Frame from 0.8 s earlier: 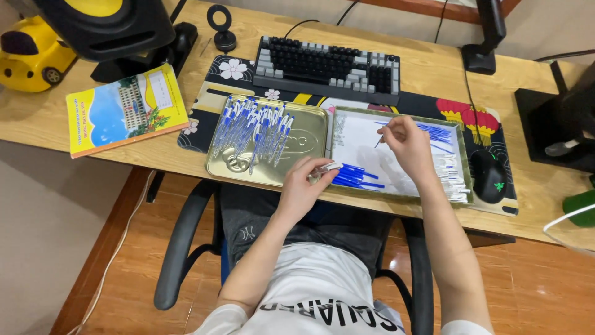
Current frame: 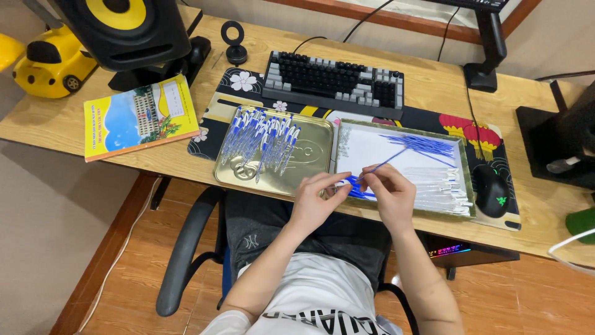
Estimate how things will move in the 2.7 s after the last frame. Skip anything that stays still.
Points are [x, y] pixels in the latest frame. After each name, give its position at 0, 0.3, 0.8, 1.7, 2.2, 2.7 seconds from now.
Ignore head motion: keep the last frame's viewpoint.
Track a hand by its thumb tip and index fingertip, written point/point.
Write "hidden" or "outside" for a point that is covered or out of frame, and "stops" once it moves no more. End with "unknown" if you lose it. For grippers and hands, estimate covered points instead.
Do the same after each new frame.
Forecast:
left hand: [351, 189]/[351, 176] [348, 189]/[349, 173] [347, 189]/[347, 174] [338, 187]/[337, 174] [334, 187]/[335, 173] [338, 190]/[334, 180]
right hand: [365, 175]/[363, 171] [359, 178]/[360, 175] [362, 180]/[361, 176] [479, 169]/[494, 165] [482, 173]/[501, 170] [363, 190]/[364, 180]

